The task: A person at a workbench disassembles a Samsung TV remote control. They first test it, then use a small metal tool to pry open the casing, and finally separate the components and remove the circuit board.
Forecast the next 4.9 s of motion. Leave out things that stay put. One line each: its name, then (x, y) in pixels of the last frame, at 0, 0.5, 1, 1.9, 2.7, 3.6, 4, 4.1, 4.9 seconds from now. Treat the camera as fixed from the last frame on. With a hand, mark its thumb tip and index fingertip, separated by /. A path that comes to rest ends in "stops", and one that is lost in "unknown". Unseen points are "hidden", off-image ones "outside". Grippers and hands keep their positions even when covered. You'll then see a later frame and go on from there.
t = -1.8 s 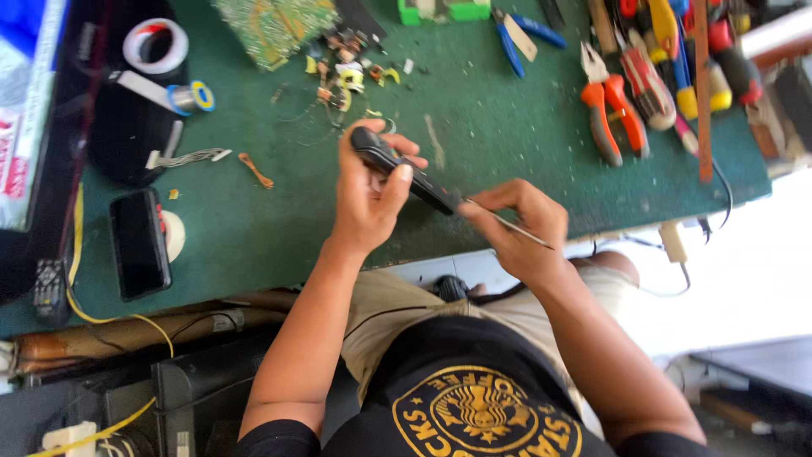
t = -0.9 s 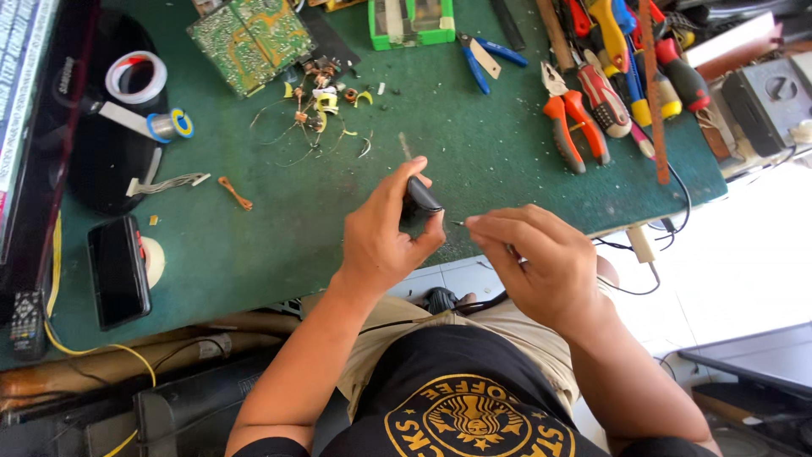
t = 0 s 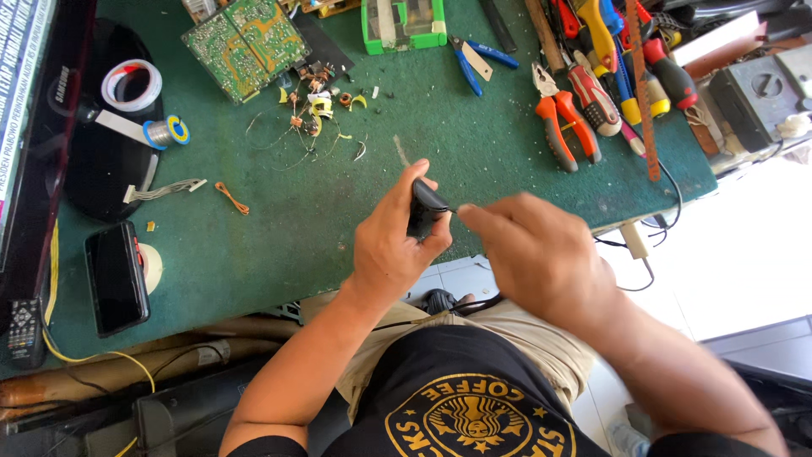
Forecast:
black Samsung TV remote (button half with circuit board): (426, 206) (431, 218) (399, 179) (368, 192) (373, 226) (362, 216) stops
thin metal pry tool: (457, 212) (466, 223) hidden hidden hidden (424, 233) (421, 236) (420, 236) (420, 229)
left hand: (439, 216)/(424, 168) (445, 227)/(434, 182) (422, 193)/(385, 148) (378, 194)/(349, 156) (392, 245)/(365, 210) (371, 228)/(340, 200) (360, 225)/(333, 198) (360, 227)/(333, 199) (358, 226)/(332, 205)
right hand: (488, 219)/(465, 221) (472, 224)/(468, 222) (447, 185)/(437, 189) (425, 226)/(422, 224) (428, 231)/(428, 245) (430, 247)/(426, 245) (428, 241)/(424, 242) stops

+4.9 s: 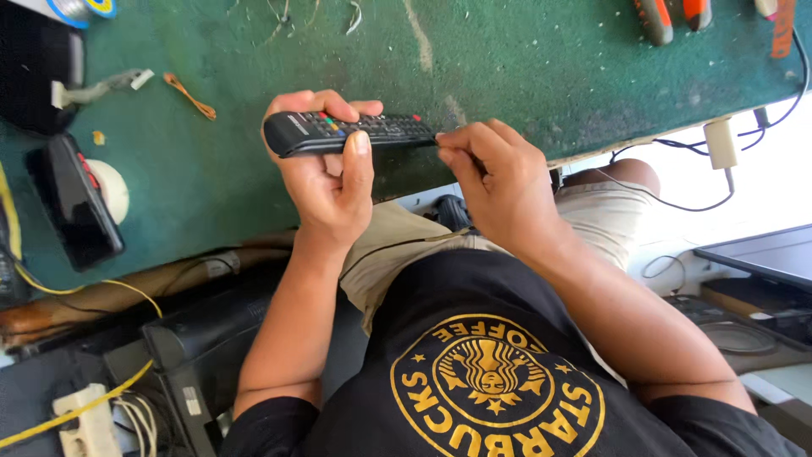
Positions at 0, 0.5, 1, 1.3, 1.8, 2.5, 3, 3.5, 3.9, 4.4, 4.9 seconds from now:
black Samsung TV remote (button half with circuit board): (351, 132) (375, 110) (430, 136) (420, 124) (364, 124) (425, 287) (438, 273) (441, 265) (457, 247) (447, 267) (449, 179)
thin metal pry tool: (438, 141) (462, 75) (500, 96) (501, 113) (436, 112) (490, 264) (480, 255) (471, 245) (479, 240) (487, 213) (500, 165)
left hand: (354, 143)/(314, 113) (413, 155)/(353, 58) (441, 172)/(442, 106) (394, 127)/(435, 79) (373, 163)/(387, 77) (429, 269)/(467, 280) (438, 250)/(476, 263) (439, 252)/(469, 249) (453, 258)/(474, 242) (446, 264)/(468, 243) (456, 222)/(449, 136)
right hand: (450, 155)/(445, 154) (431, 156)/(427, 74) (461, 161)/(465, 100) (454, 151)/(472, 126) (449, 152)/(425, 125) (509, 271)/(499, 260) (500, 269)/(488, 253) (499, 256)/(480, 245) (501, 256)/(488, 242) (501, 243)/(482, 235) (541, 167)/(516, 166)

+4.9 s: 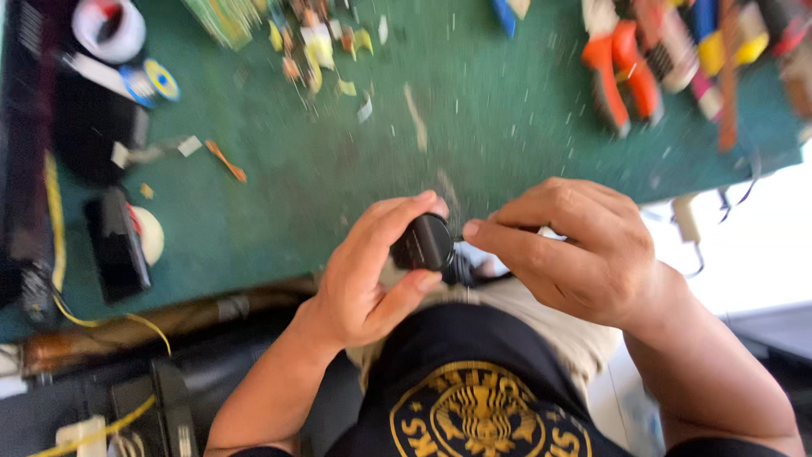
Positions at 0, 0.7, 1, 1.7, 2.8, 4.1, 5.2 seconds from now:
black Samsung TV remote (button half with circuit board): (425, 244) (414, 211) (440, 255) (440, 252) (392, 250) (381, 246) (378, 260)
thin metal pry tool: (461, 236) hidden hidden (484, 285) hidden hidden hidden
left hand: (430, 279)/(426, 211) (427, 238)/(407, 203) (451, 294)/(431, 247) (445, 321)/(460, 272) (372, 278)/(396, 235) (335, 265)/(376, 247) (345, 272)/(379, 250)
right hand: (491, 240)/(473, 238) (473, 187)/(441, 195) (507, 245)/(495, 234) (519, 301)/(500, 289) (444, 262)/(421, 247) (434, 263)/(409, 252) (420, 243)/(415, 250)

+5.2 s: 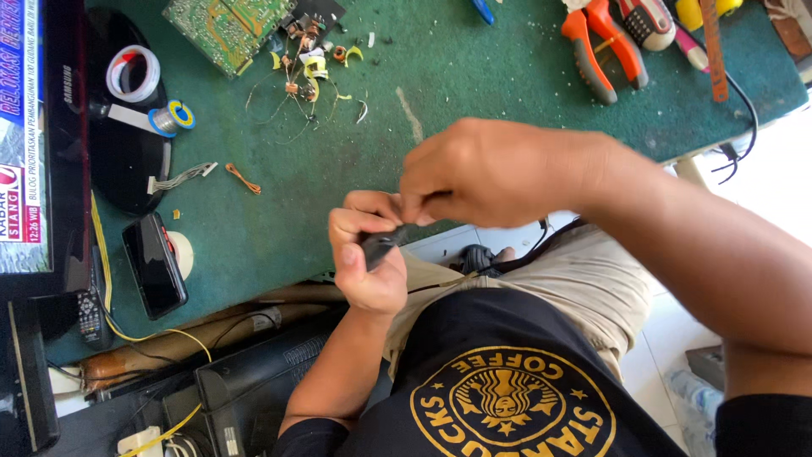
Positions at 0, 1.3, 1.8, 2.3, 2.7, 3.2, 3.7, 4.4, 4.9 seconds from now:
black Samsung TV remote (button half with circuit board): (383, 244) (383, 228) (381, 230) (372, 233) (376, 224) (365, 225) (356, 229) (551, 86) (438, 173)
left hand: (352, 256)/(384, 235) (332, 255)/(379, 244) (331, 260)/(379, 248) (317, 255)/(370, 248) (305, 249)/(355, 243) (298, 236)/(346, 233) (287, 244)/(332, 238) (450, 81)/(523, 98) (384, 222)/(371, 220)
right hand: (420, 223)/(416, 230) (446, 222)/(423, 218) (442, 228)/(420, 220) (421, 207)/(431, 208) (446, 211)/(434, 210) (441, 200)/(432, 206) (442, 208)/(434, 209) (666, 99)/(651, 78) (422, 219)/(421, 225)

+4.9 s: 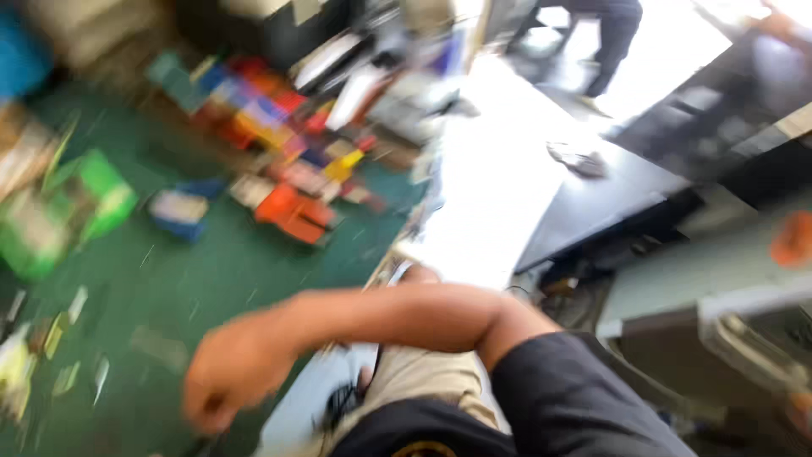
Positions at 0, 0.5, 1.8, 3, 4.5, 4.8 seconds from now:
black Samsung TV remote (button half with circuit board): (206, 380) (194, 424) (147, 399) (154, 433) outside (202, 452)
thin metal pry tool: hidden hidden hidden (248, 286) hidden (278, 399)
left hand: outside outside (195, 407)/(118, 385) (197, 422)/(136, 433) (261, 424)/(180, 454) (250, 417)/(179, 438)
right hand: (225, 424)/(228, 430) (228, 362)/(215, 364) (202, 413)/(162, 367) (267, 291)/(268, 289) (281, 387)/(303, 397) (291, 397)/(287, 398)

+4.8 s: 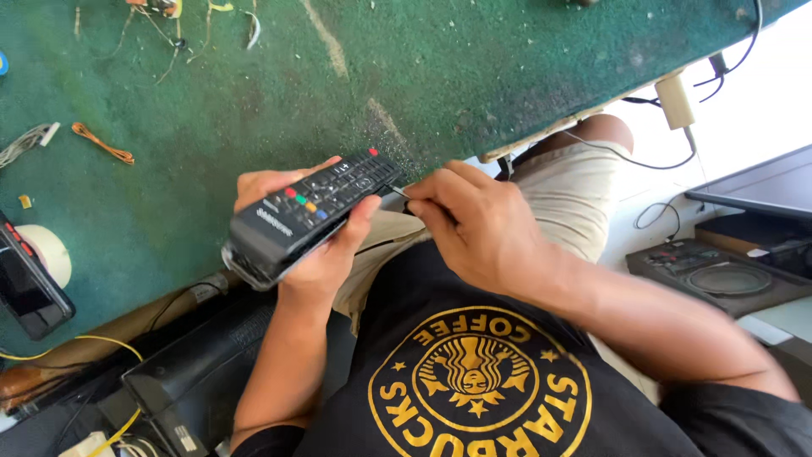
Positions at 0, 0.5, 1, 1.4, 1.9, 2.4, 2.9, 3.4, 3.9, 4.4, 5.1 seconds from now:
black Samsung TV remote (button half with circuit board): (317, 209) (297, 183) (292, 154) (297, 81) (306, 74) (304, 64) outside outside outside outside outside
black plastic remote back cover: hidden hidden (284, 179) (259, 101) (270, 97) (209, 98) (175, 84) outside outside outside outside
thin metal pry tool: (401, 193) (420, 107) (426, 33) stops
left hand: (374, 203)/(299, 181) (358, 197)/(286, 161) (340, 190)/(265, 113) (305, 118)/(230, 39) (290, 102)/(234, 30) (172, 69)/(185, 44) (127, 59)/(179, 47) outside outside outside outside
right hand: (420, 206)/(415, 204) (438, 112)/(426, 116) (360, 211)/(335, 149) (346, 165)/(344, 107) (342, 156)/(341, 113) (329, 153)/(327, 116) (385, 43)/(351, 45) outside outside outside outside

